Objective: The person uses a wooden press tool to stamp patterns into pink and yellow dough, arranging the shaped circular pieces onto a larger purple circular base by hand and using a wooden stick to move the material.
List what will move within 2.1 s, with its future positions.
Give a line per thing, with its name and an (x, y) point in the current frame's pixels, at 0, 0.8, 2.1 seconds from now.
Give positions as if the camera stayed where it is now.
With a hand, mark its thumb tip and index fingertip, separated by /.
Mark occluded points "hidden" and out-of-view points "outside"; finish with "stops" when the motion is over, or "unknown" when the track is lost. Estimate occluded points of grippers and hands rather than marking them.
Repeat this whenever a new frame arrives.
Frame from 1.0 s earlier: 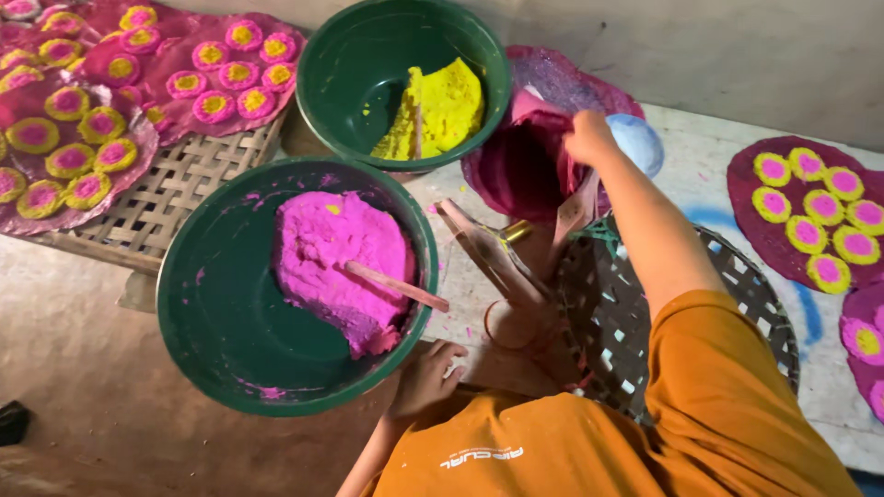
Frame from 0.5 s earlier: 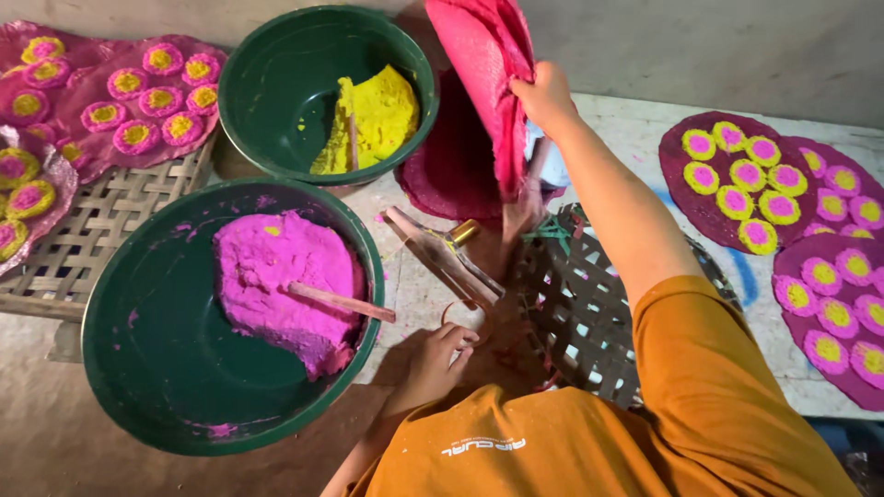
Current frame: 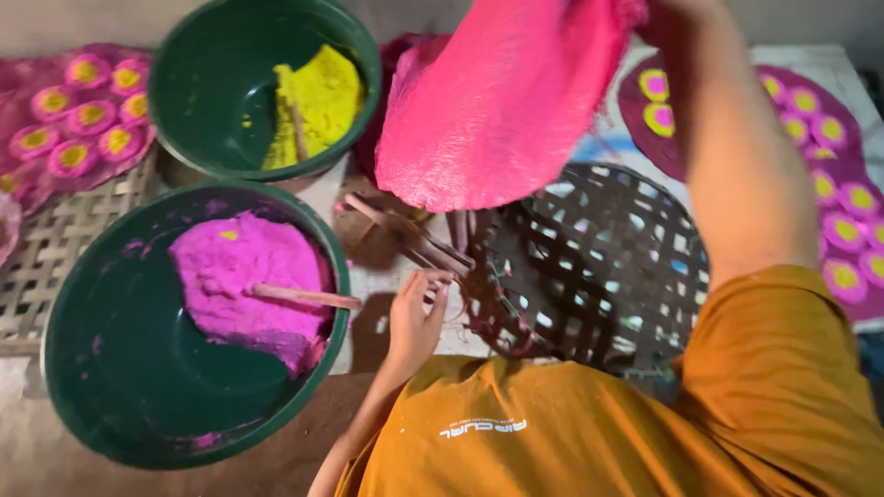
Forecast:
round pink plastic sheet: (497, 104) (619, 245) (595, 251)
left hand: (442, 292)/(445, 281) (515, 265)/(492, 246) (509, 260)/(490, 242)
right hand: outside (726, 270)/(745, 258) (633, 209)/(656, 180)

